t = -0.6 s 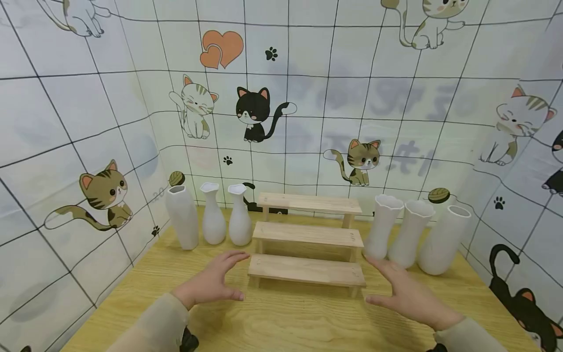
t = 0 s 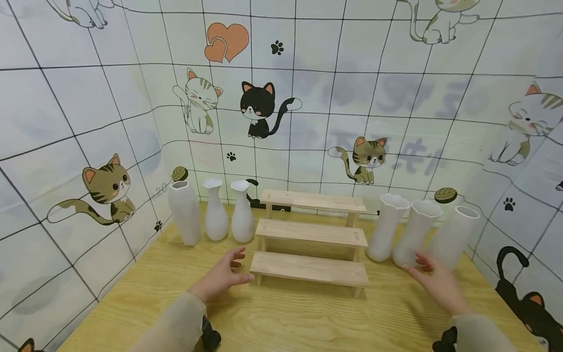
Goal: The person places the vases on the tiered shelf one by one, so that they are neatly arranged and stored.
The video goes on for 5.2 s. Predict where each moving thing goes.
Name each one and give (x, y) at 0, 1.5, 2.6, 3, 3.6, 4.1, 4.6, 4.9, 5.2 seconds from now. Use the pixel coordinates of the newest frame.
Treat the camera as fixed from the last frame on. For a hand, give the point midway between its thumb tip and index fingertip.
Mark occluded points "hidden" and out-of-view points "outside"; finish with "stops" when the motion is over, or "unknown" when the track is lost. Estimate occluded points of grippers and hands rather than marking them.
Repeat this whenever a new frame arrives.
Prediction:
white tapered vase with round mouth: (451, 240) (451, 241) (453, 248) (451, 251) (438, 252) (416, 245) (398, 240) (388, 239) (379, 237)
right hand: (413, 259) (461, 238) (463, 244) (463, 247) (442, 246) (420, 240) (403, 235) (393, 234) (383, 234)

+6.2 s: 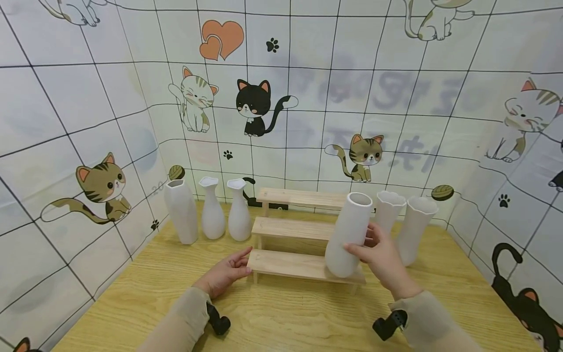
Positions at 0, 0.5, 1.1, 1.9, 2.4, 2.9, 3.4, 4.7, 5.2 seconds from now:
white tapered vase with round mouth: (348, 236) (338, 235) (330, 236) (325, 237) stops
left hand: (255, 259) (254, 258) (254, 258) (255, 258) (255, 258) (255, 258) (254, 258) (231, 247) (192, 232)
right hand: (354, 232) (344, 231) (335, 233) (330, 234) (329, 233) (333, 237) (358, 251) (361, 269) (362, 270)

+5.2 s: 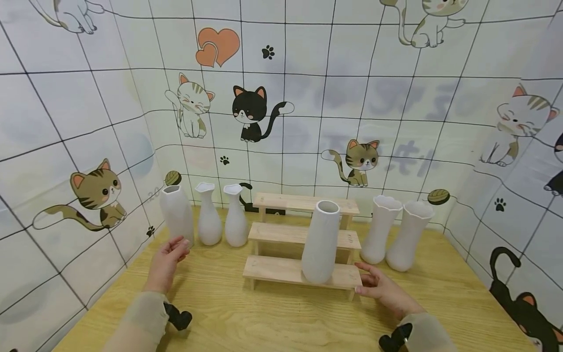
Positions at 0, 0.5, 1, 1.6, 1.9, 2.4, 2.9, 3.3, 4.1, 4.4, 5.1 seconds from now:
white faceted vase: (177, 216) (177, 216) (177, 218) (177, 217) (177, 218) (178, 224) (181, 230) (185, 235) (211, 231) (222, 231) (249, 232)
left hand: (188, 238) (170, 222) (178, 216) (182, 214) (181, 215) (182, 220) (183, 227) (188, 230) (216, 227) (227, 226) (255, 227)

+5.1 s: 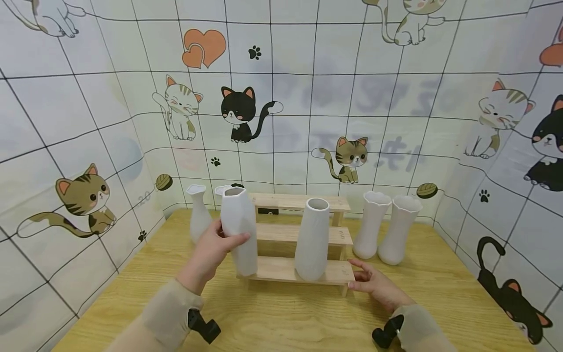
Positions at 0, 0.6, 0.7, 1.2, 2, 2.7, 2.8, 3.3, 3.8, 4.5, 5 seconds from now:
white faceted vase: (240, 232) (260, 232) (263, 232) (275, 233) (281, 237) stops
left hand: (246, 227) (266, 226) (269, 226) (281, 229) (287, 232) (288, 233) (288, 232) (287, 233) (252, 236) (194, 219) (198, 217)

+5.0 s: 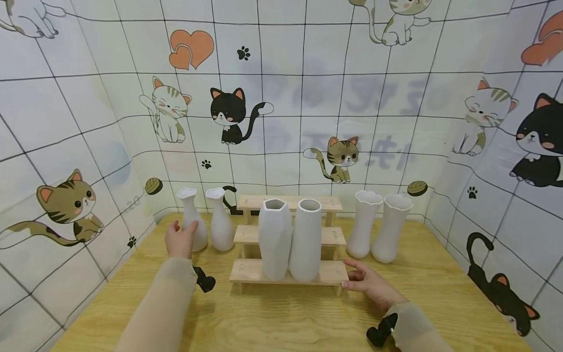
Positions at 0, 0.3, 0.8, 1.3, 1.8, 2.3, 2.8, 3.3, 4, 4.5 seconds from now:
white narrow-necked vase with flared rim: (193, 221) (192, 221) (192, 221) (191, 223) (191, 223) (186, 223) (184, 224) (189, 227) (201, 227) (207, 221)
left hand: (189, 221) (193, 222) (196, 225) (195, 226) (195, 228) (191, 228) (188, 228) (196, 232) (208, 231) (216, 226)

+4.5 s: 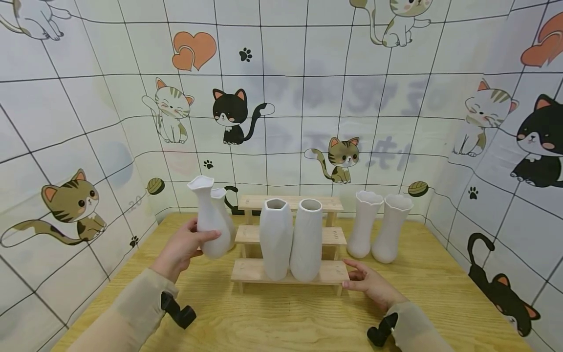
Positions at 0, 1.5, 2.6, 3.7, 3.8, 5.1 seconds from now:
white narrow-necked vase with flared rim: (209, 220) (243, 201) (255, 200) (259, 200) stops
left hand: (217, 226) (251, 207) (260, 206) (265, 209) stops

